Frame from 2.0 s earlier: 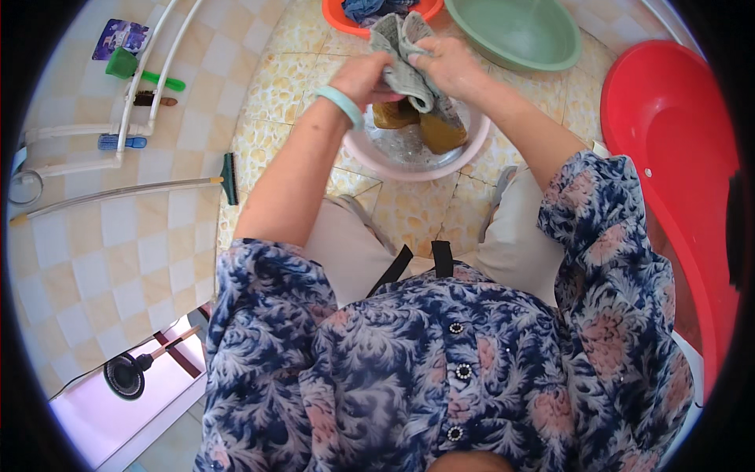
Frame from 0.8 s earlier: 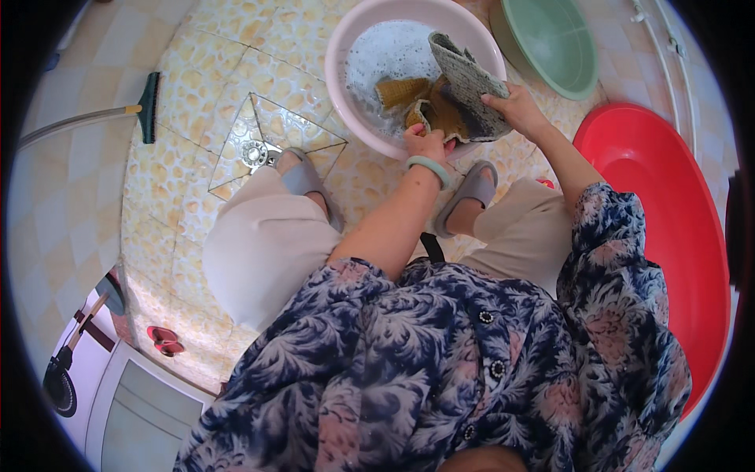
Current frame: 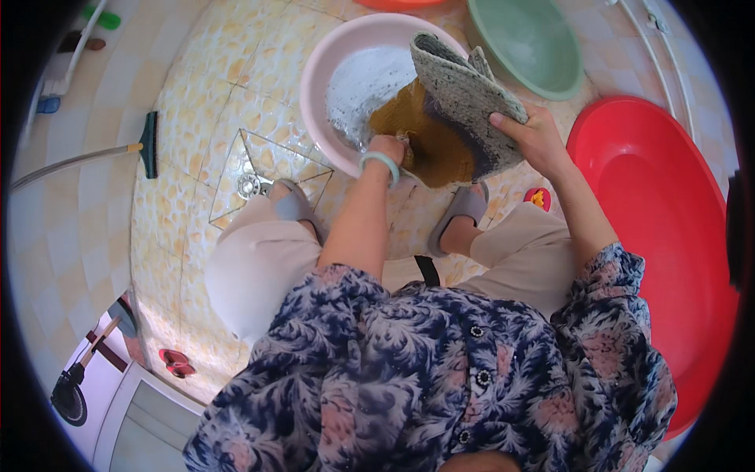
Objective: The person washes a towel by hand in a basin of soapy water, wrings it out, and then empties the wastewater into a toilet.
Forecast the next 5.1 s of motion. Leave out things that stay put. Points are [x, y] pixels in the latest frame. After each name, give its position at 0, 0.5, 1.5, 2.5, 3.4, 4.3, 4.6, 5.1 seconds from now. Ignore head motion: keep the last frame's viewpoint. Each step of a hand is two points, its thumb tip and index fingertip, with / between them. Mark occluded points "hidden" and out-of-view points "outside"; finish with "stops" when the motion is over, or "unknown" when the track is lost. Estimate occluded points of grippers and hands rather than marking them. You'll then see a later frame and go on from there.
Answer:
mustard and gray knitted towel: [451, 116] [430, 110] [416, 93] [389, 96] [407, 143] [407, 103] [417, 113] [467, 85]
left hand: [414, 146]/[401, 146] [386, 84]/[405, 88] [399, 57]/[376, 34] [368, 97]/[350, 79] [403, 90]/[374, 75] [391, 126]/[372, 128] [424, 83]/[398, 90] [414, 95]/[432, 129]
right hand: [497, 117]/[495, 112] [461, 129]/[461, 108] [456, 129]/[454, 74] [440, 116]/[423, 101] [428, 108]/[440, 108] [406, 169]/[424, 129] [418, 130]/[430, 89] [488, 37]/[493, 13]

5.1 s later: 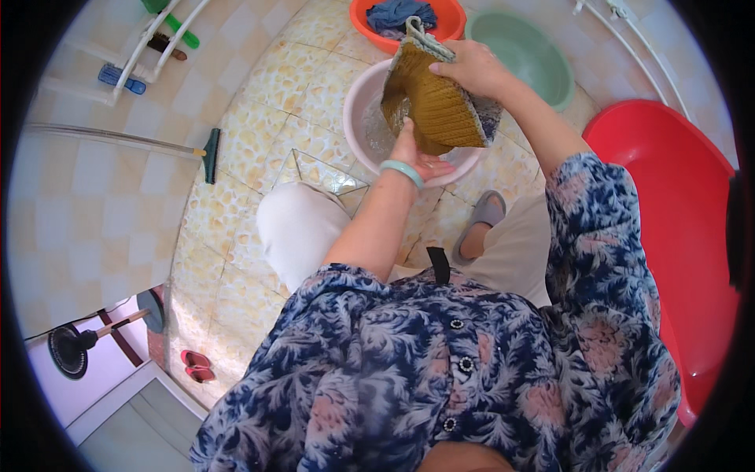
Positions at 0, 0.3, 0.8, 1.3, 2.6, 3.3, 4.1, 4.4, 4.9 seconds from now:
mustard and gray knitted towel: [434, 100] [413, 96] [440, 118] [484, 102] [444, 163] [436, 153] [253, 108] [280, 114] [275, 126]
left hand: [404, 113]/[423, 140] [405, 109]/[449, 104] [440, 107]/[460, 103] [454, 99]/[468, 93] [448, 176]/[438, 163] [451, 168]/[448, 149] [274, 79]/[291, 80] [294, 99]/[306, 103] [290, 128]/[280, 125]
right hand: [433, 67]/[439, 53] [446, 73]/[453, 72] [497, 120]/[485, 128] [498, 145]/[481, 141] [428, 107]/[426, 100] [430, 105]/[432, 76] [307, 95]/[306, 86] [325, 138]/[319, 142] [342, 173]/[339, 179]

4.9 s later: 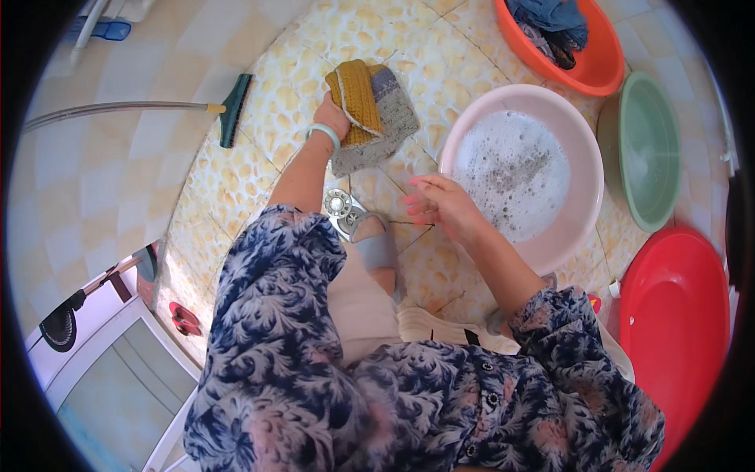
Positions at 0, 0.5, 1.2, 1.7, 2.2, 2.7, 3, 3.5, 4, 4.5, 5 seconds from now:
mustard and gray knitted towel: [370, 114] [368, 107] [397, 88] stops
pink plastic basin: [520, 178] [520, 178] [520, 180] [560, 158] [643, 218] [614, 305] [615, 308] [613, 300] [612, 303] [609, 328] [602, 349]
left hand: [358, 99]/[345, 91] [357, 110]/[338, 91] [419, 151]/[409, 137] [440, 68]/[436, 61] [588, 66]/[578, 67] [620, 180]/[613, 179] [658, 203]/[650, 200] [684, 229]/[677, 223] [686, 295]/[683, 286] [643, 385]/[644, 378] [624, 408]/[627, 402]
right hand: [422, 184]/[411, 183] [486, 198]/[487, 186] [554, 202]/[554, 209] [592, 187]/[578, 182] [660, 254]/[655, 241] [593, 356]/[592, 343] [559, 348]/[559, 333] [544, 338]/[545, 320] [532, 314]/[532, 298] [534, 287]/[534, 271] [544, 280]/[543, 264]

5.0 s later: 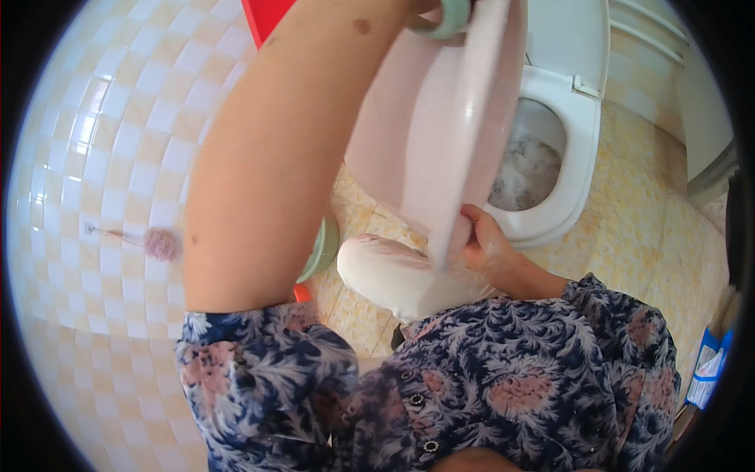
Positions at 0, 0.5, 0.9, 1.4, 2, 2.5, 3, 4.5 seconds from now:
pink plastic basin: [439, 127] [392, 92] [334, 186] [339, 136] [330, 136] [337, 140] [339, 148] [294, 256]
left hand: outside [310, 118]/[313, 117] [321, 245]/[329, 239] [308, 173]/[316, 178] [319, 181]/[326, 177] [329, 181]/[334, 176] [331, 194]/[337, 187] [282, 324]/[287, 317]
right hand: [462, 202]/[452, 202] [488, 130]/[488, 116] [398, 149]/[398, 141] [392, 96]/[396, 99] [312, 53]/[303, 36] [304, 46]/[310, 41] [289, 70]/[296, 62] [378, 213]/[381, 219]

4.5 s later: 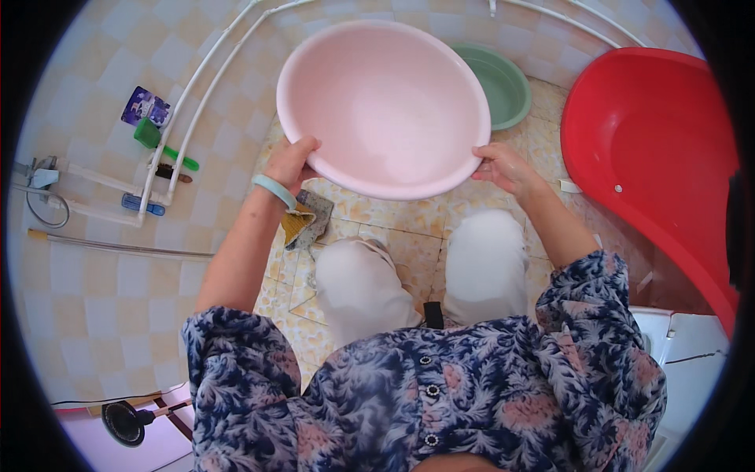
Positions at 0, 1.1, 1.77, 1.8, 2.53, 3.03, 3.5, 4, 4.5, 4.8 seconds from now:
pink plastic basin: [383, 109] [588, 155] [624, 253] [625, 256] [643, 267] [638, 256] [635, 244] [640, 233] [647, 201] [645, 188]
left hand: [317, 147]/[321, 145] [567, 134]/[561, 118] [656, 265]/[668, 229] [656, 269]/[669, 231] [604, 255]/[653, 233] [590, 224]/[613, 184] [587, 222]/[590, 211] [598, 218]/[600, 209] [592, 190]/[592, 178] [589, 186]/[590, 170]
right hand: [470, 151]/[462, 156] [602, 234]/[598, 227] [583, 278]/[574, 268] [583, 278]/[575, 267] [606, 267]/[597, 254] [621, 285]/[611, 269] [640, 302]/[636, 287] [595, 256]/[588, 256] [578, 279]/[583, 277] [585, 258]/[604, 247]

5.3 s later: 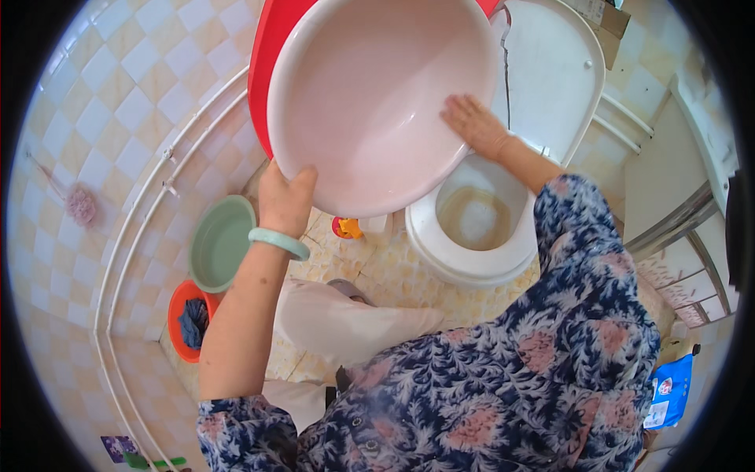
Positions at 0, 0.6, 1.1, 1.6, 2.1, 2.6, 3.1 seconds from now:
pink plastic basin: [382, 100] [400, 105] [272, 135] [187, 357] [292, 466] [335, 468] outside
left hand: [314, 164]/[312, 154] [315, 148]/[310, 146] [210, 217]/[197, 210] [203, 407]/[205, 407] outside [382, 466]/[382, 459] outside
right hand: [465, 129]/[448, 113] [506, 133]/[485, 110] [481, 157]/[480, 143] [490, 131]/[486, 127] [447, 90]/[445, 88] [348, 83]/[364, 79] [315, 178]/[308, 168]

